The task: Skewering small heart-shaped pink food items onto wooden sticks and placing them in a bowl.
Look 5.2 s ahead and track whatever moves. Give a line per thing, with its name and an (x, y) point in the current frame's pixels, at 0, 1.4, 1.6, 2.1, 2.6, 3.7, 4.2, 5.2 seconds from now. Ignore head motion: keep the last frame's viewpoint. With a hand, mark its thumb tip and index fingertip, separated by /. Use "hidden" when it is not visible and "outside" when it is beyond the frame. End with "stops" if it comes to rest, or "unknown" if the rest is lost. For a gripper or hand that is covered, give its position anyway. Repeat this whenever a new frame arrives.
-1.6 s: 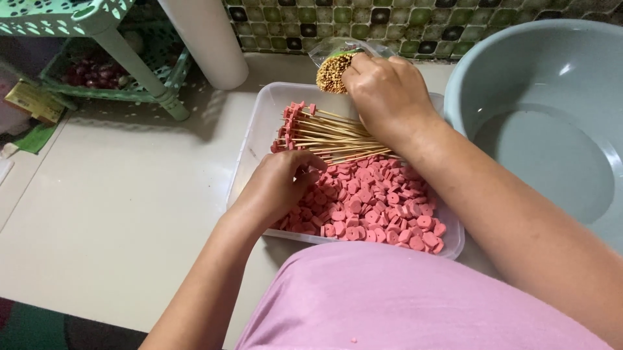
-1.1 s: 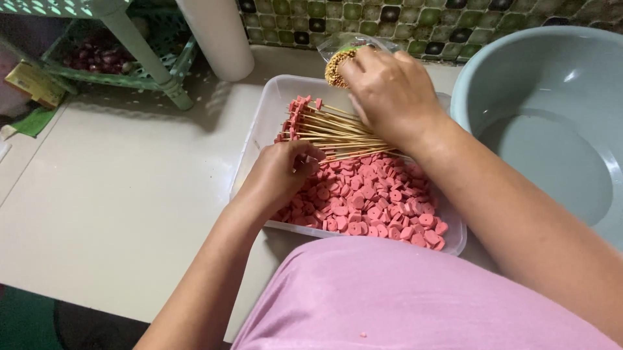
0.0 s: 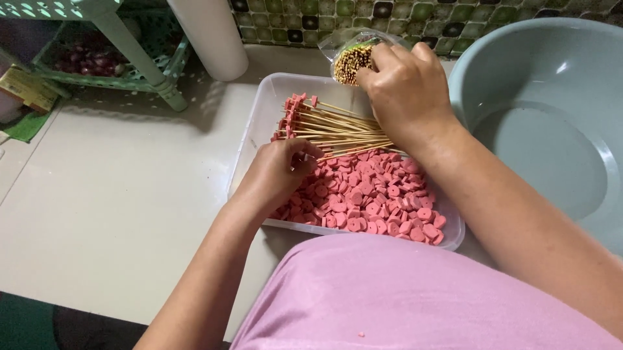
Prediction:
wooden skewer: hidden (380, 52) (457, 14) (381, 81) (380, 66) (359, 90) (349, 138) hidden
small pink food slice: hidden hidden hidden (325, 21) (321, 3) (313, 61) hidden hidden
left hand: (310, 164)/(323, 158) (351, 109)/(345, 97) (347, 109)/(336, 92) (322, 27)/outside (320, 17)/outside (315, 75)/(316, 51) (318, 178)/(304, 156) (303, 185)/(305, 169)
right hand: (386, 73)/(379, 87) (357, 83)/(346, 80) (421, 41)/(404, 43) (391, 103)/(382, 69) (390, 83)/(380, 52) (372, 106)/(353, 71) (377, 129)/(353, 137) (363, 134)/(363, 128)

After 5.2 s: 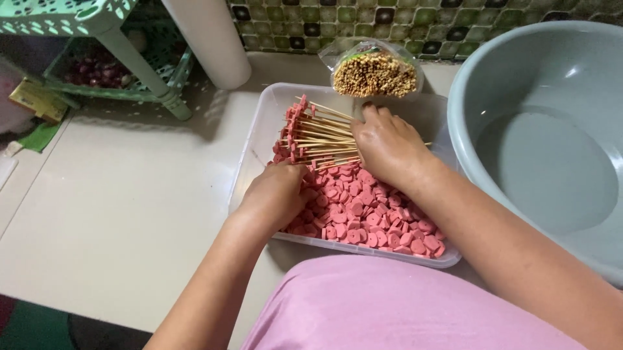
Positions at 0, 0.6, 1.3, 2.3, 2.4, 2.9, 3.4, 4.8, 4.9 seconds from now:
wooden skewer: hidden hidden hidden (375, 96) (372, 100) (340, 95) (361, 76) (363, 92) (358, 115)
small pink food slice: hidden hidden hidden (317, 116) (327, 117) (312, 85) hidden (306, 59) (298, 97)
left hand: (305, 195)/(306, 178) (317, 191)/(312, 188) (308, 193)/(307, 198) (311, 112)/(317, 99) (324, 115)/(330, 102) (311, 84)/(316, 76) (312, 29)/(306, 44) (293, 100)/(283, 81) (313, 148)/(308, 131)
right hand: (365, 143)/(365, 137) (378, 91)/(375, 84) (382, 87)/(375, 103) outside/(487, 26) outside/(441, 38) (336, 70)/(323, 75) (366, 88)/(355, 106) (402, 117)/(377, 119) (400, 133)/(365, 137)

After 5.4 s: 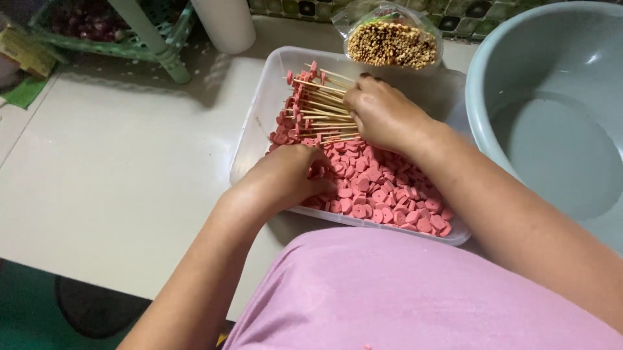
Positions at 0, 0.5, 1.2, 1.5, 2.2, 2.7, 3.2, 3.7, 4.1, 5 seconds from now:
wooden skewer: hidden hidden hidden hidden hidden hidden (429, 38) (412, 25) (400, 23) (373, 59)
small pink food slice: hidden hidden hidden hidden hidden (329, 43) (393, 57) hidden hidden (303, 2)
left hand: (332, 188)/(326, 169) (324, 180)/(323, 166) (322, 171)/(320, 179) (314, 167)/(310, 175) (327, 157)/(329, 158) (321, 43)/(330, 47) (387, 58)/(394, 65) outside outside (301, 81)/(276, 52)
right hand: (355, 118)/(354, 114) (354, 119)/(356, 112) (392, 57)/(392, 56) (410, 62)/(396, 61) (402, 54)/(394, 60) unknown

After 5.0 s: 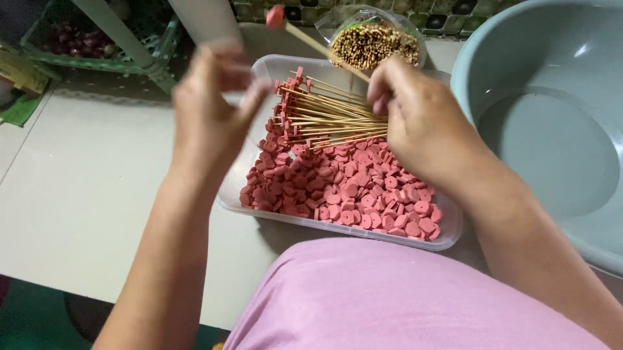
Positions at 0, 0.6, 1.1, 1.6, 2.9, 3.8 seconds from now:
wooden skewer: hidden hidden hidden hidden (369, 74) (370, 113)
small pink food slice: hidden hidden hidden hidden (330, 83) (325, 109)
left hand: (280, 92)/(252, 66) (304, 189)/(305, 179) (298, 176)/(302, 176) (293, 171)/(311, 159) (324, 81)/(333, 63) (336, 115)/(332, 97)
right hand: (401, 109)/(374, 103) (351, 138)/(354, 134) (369, 71)/(381, 54) (370, 73)/(372, 70) outside/(398, 22) (359, 124)/(349, 120)

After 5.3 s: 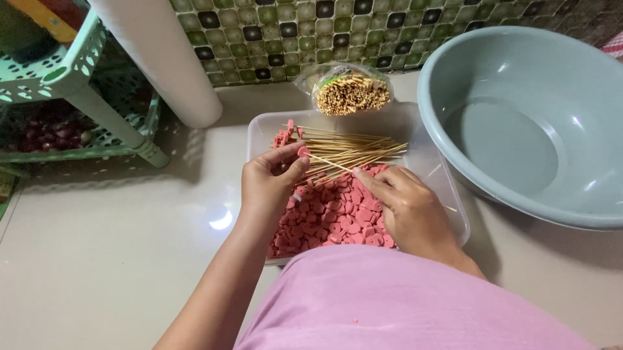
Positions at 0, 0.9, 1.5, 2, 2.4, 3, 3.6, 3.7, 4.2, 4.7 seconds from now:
wooden skewer: (352, 172) (346, 131) (331, 134) hidden hidden hidden hidden hidden hidden hidden
small pink food slice: (303, 152) (277, 124) (276, 127) hidden hidden hidden hidden hidden hidden hidden
bunch of skewers with pink slices: hidden hidden (322, 140) (322, 140) (327, 145) (325, 133) (313, 126) (318, 127) (360, 129) (490, 77)
left hand: (308, 161)/(303, 144) (329, 229)/(327, 208) (320, 225)/(319, 215) (323, 219)/(320, 211) (291, 173)/(296, 154) (234, 130)/(226, 110) (239, 76)/(273, 82) (239, 77)/(274, 92) (257, 82)/(297, 102) (322, 116)/(338, 118)
right hand: (388, 195)/(355, 175) (365, 145)/(344, 145) (340, 151)/(337, 149) (335, 156)/(339, 139) (333, 153)/(335, 146) (335, 144)/(331, 138) (314, 122)/(315, 132) (324, 124)/(314, 126) (310, 122)/(316, 124) (443, 85)/(425, 75)

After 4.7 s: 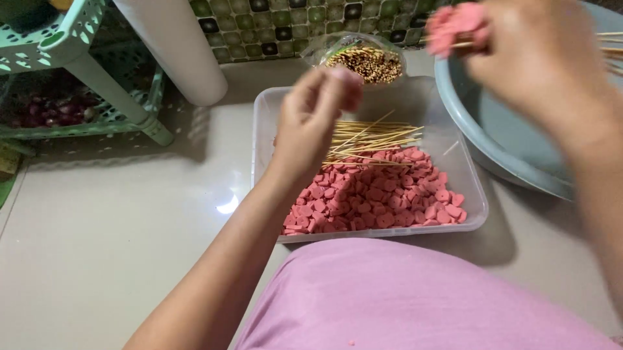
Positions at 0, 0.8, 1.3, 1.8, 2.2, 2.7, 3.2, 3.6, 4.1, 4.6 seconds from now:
bunch of skewers with pink slices: (531, 41) (533, 126) (533, 132) stops
bunch of skewers with pink slices: (360, 136) (360, 136) (360, 136) (340, 132) (344, 128) (346, 129) (351, 119) (363, 111) (499, 43) (539, 116)
left hand: (344, 81)/(360, 85) (350, 153)/(349, 136) (312, 96)/(311, 84) (216, 84)/(256, 61) (216, 79)/(253, 52) (226, 75)/(264, 73) (271, 74)/(286, 79) (272, 67)/(301, 72) outside (523, 107)/(519, 94)
right hand: (473, 55)/(453, 44) (491, 138)/(485, 121) (397, 108)/(386, 103) (345, 150)/(341, 130) (354, 131)/(352, 135) (358, 136)/(351, 140) (377, 130)/(360, 127) (369, 124)/(357, 123) (459, 64)/(476, 61) (545, 120)/(530, 120)

